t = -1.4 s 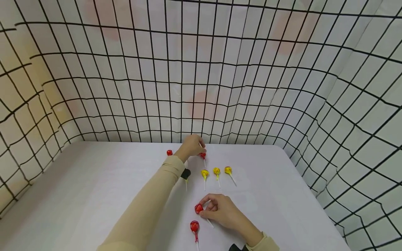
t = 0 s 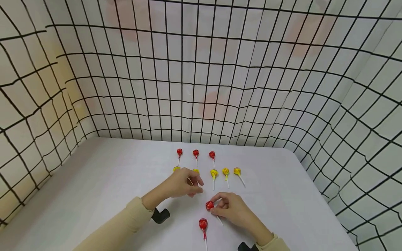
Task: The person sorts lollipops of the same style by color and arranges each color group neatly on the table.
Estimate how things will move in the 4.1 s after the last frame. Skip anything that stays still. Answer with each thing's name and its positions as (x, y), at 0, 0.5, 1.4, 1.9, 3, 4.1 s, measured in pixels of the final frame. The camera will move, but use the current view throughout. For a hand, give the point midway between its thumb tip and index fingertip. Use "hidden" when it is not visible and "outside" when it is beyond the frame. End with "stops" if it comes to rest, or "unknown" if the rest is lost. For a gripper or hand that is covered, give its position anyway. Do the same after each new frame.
red lollipop: (210, 206) (210, 206) (210, 206) (210, 206) (227, 161) (225, 152)
left hand: (205, 189) (205, 214) (207, 223) stops
right hand: (213, 207) (214, 207) (214, 207) (214, 206) (231, 163) (229, 153)

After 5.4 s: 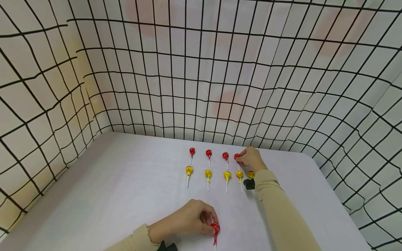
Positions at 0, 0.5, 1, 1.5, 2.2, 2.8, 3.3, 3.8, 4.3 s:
red lollipop: (215, 229) (216, 229) (216, 229) (215, 229) (216, 229) (216, 225) (219, 210) (230, 195) (234, 203)
left hand: (219, 227) (219, 228) (219, 228) (218, 229) (219, 228) (219, 223) (222, 209) (231, 195) (235, 201)
right hand: (241, 158) (242, 157) (244, 157) (249, 166) (251, 187) (252, 205) (256, 218) (259, 222) (259, 224)

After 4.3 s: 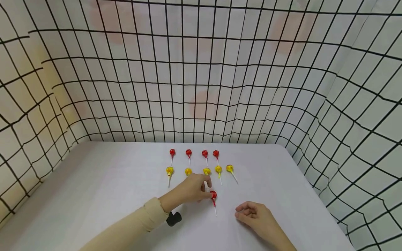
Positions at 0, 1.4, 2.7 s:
red lollipop: (214, 196) (218, 169) hidden
left hand: (214, 194) (220, 169) unknown

